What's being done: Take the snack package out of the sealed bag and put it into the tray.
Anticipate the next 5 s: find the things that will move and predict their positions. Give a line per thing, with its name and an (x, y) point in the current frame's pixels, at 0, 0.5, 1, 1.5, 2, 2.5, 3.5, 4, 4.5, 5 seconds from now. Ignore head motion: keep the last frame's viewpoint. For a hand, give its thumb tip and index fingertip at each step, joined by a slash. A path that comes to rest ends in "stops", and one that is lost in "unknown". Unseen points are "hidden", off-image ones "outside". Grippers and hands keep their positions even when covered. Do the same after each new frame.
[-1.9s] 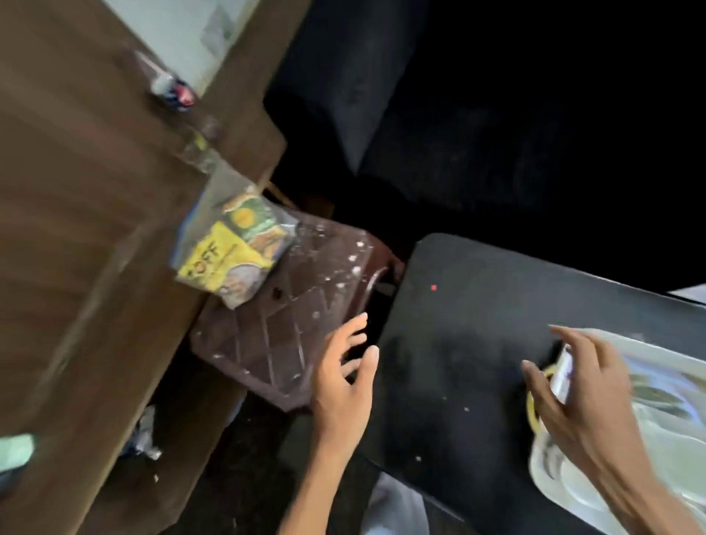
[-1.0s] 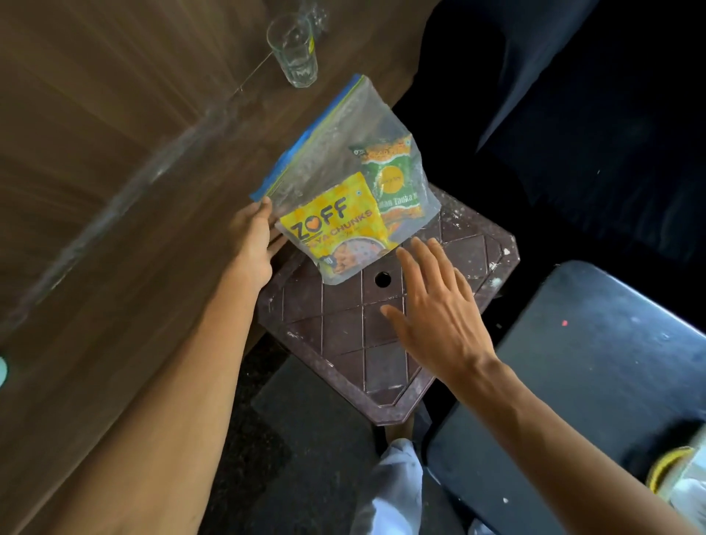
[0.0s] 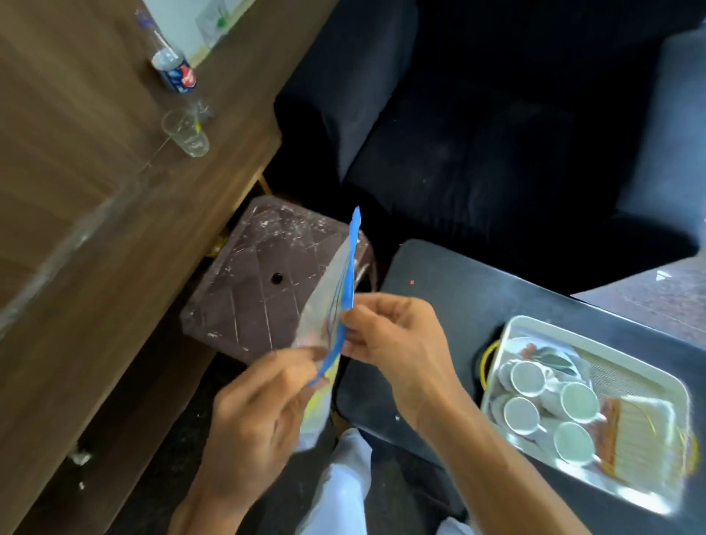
clear zip bag with blue seal: (331, 325) outside outside outside outside outside outside outside outside outside
yellow Zoff soya chunks packet: (320, 397) outside hidden hidden hidden outside outside outside outside outside
left hand: (320, 373)/(323, 360) outside outside outside outside outside outside outside outside outside
right hand: (348, 319)/(332, 316) outside outside outside outside outside outside outside outside outside

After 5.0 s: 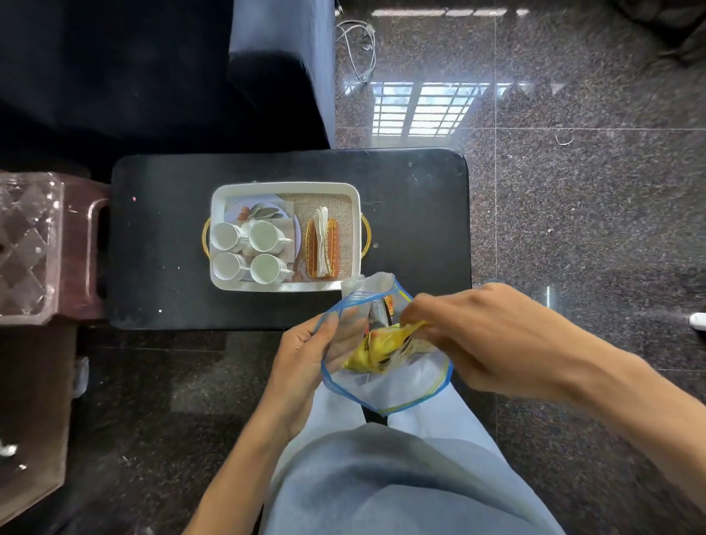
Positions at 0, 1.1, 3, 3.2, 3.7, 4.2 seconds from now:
clear zip bag with blue seal: (384, 344) (386, 318) (354, 270) (354, 293) (374, 267) (373, 267)
yellow Zoff soya chunks packet: (383, 346) (417, 241) (404, 228) stops
maroon Mixture snack packet: hidden (373, 311) (345, 296) (376, 258) (412, 167) (397, 204)
green Let's Try snack packet: (383, 309) (374, 262) hidden hidden (349, 228) (348, 206)
left hand: (337, 312)/(359, 306) (333, 299)/(355, 293) (325, 244)/(346, 240) (319, 243)/(342, 242) (329, 248)/(351, 250) (331, 246)/(352, 246)
right hand: (428, 340)/(408, 326) (435, 232)/(433, 229) (365, 282)/(358, 286) (394, 230)/(381, 231) (439, 155)/(433, 156) (420, 196)/(419, 196)

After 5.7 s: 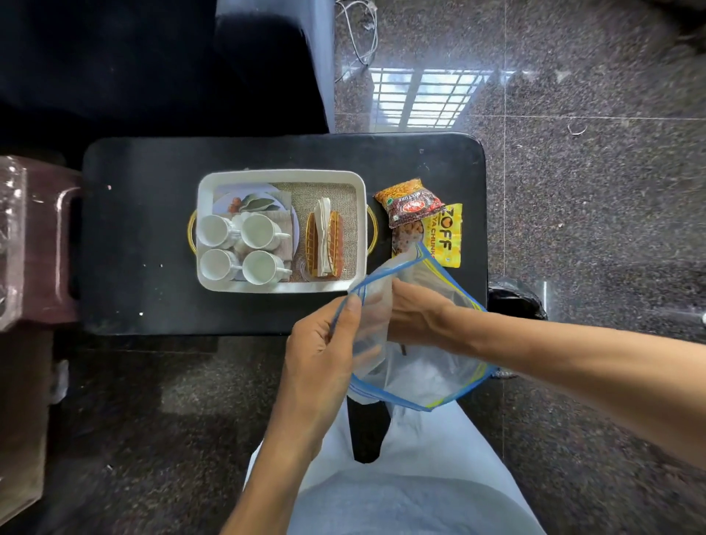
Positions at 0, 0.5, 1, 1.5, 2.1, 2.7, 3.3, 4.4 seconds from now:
clear zip bag with blue seal: (414, 336) (364, 311) (365, 332) (373, 325) (392, 267) (413, 228) (420, 231) (468, 290)
green Let's Try snack packet: hidden (376, 333) (490, 220) (407, 269) (401, 264) stops
left hand: (359, 294)/(388, 292) (329, 288)/(356, 278) (314, 305)/(344, 291) (320, 309)/(348, 294) (339, 249)/(368, 237) (397, 188)/(408, 201) (401, 224)/(393, 227) (470, 278)/(484, 266)
right hand: (382, 315)/(360, 319) (390, 315)/(362, 308) (524, 189)/(505, 174) (406, 260)/(406, 241) (428, 251)/(426, 216) (409, 240)/(425, 203) (440, 240)/(425, 231) (460, 312)/(482, 267)

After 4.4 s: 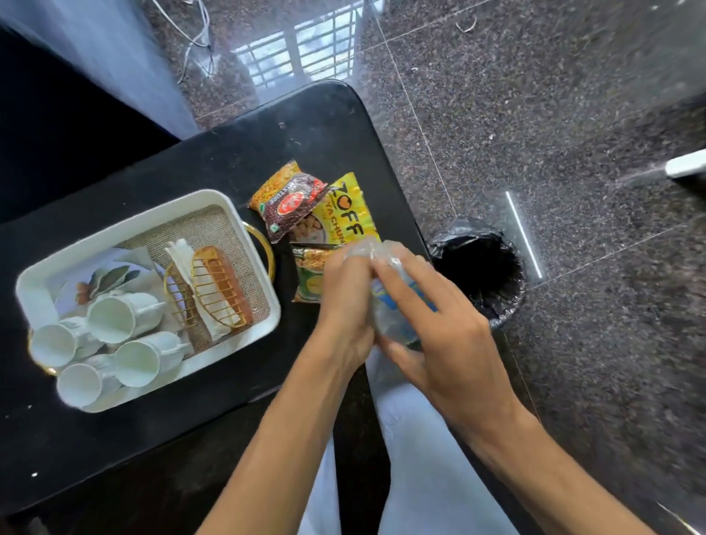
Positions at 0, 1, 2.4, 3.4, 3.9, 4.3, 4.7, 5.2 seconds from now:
clear zip bag with blue seal: (386, 292) (491, 253) (475, 273) (475, 273) hidden hidden hidden hidden
green Let's Try snack packet: (312, 272) (312, 272) hidden (330, 269) (165, 253) (17, 263) (53, 269) (56, 267)
left hand: (383, 275)/(397, 248) (501, 258)/(504, 252) (326, 246)/(319, 219) (298, 273)/(295, 260) (98, 274)/(91, 255) outside outside/(2, 276) outside
right hand: (386, 329)/(386, 260) (489, 271)/(492, 268) (377, 228)/(393, 204) (318, 278)/(338, 264) (121, 279)/(140, 228) outside (11, 278)/(31, 256) (16, 273)/(36, 247)

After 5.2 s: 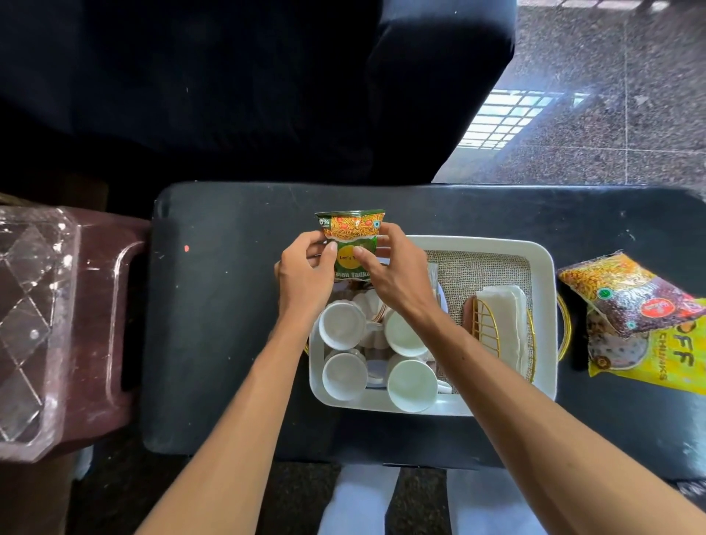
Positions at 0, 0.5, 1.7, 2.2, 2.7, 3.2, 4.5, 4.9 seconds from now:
maroon Mixture snack packet: (629, 293) (629, 293) (626, 290) (646, 282) (641, 272) (598, 237) (453, 243) (446, 239)
left hand: (329, 241)/(324, 231) (327, 242)/(326, 227) (630, 309)/(608, 291) (645, 314)/(593, 281) (686, 317)/(619, 280) (600, 263)/(588, 174) (430, 243)/(414, 223) (425, 240)/(408, 217)
right hand: (355, 245)/(370, 226) (436, 250)/(453, 227) (671, 296)/(686, 273) (697, 277)/outside (681, 275)/outside (655, 238)/(679, 155) (473, 233)/(484, 220) (503, 229)/(522, 205)

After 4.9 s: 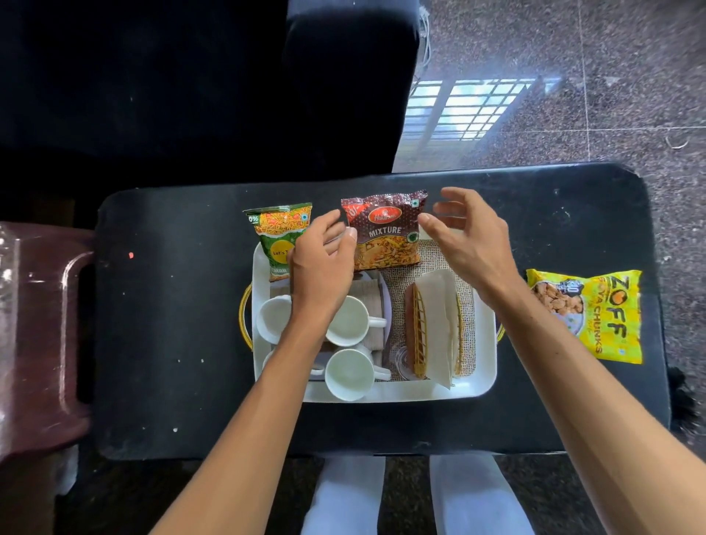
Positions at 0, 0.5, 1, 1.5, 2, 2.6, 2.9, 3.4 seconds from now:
yellow Zoff soya chunks packet: (587, 313) (587, 313) (587, 313) (605, 302) (585, 228) (476, 217) (473, 226) (461, 226)
left hand: (346, 230)/(333, 209) (532, 256)/(539, 240) (607, 285)/(601, 254) (593, 280)/(570, 271) (550, 217)/(537, 213) (436, 222)/(435, 217) (435, 223)/(429, 221) (427, 231)/(411, 224)
right hand: (421, 214)/(444, 189) (645, 272)/(659, 249) (624, 338)/(656, 308) (643, 309)/(654, 278) (610, 237)/(616, 219) (493, 220)/(504, 208) (487, 225)/(501, 213) (484, 225)/(497, 210)

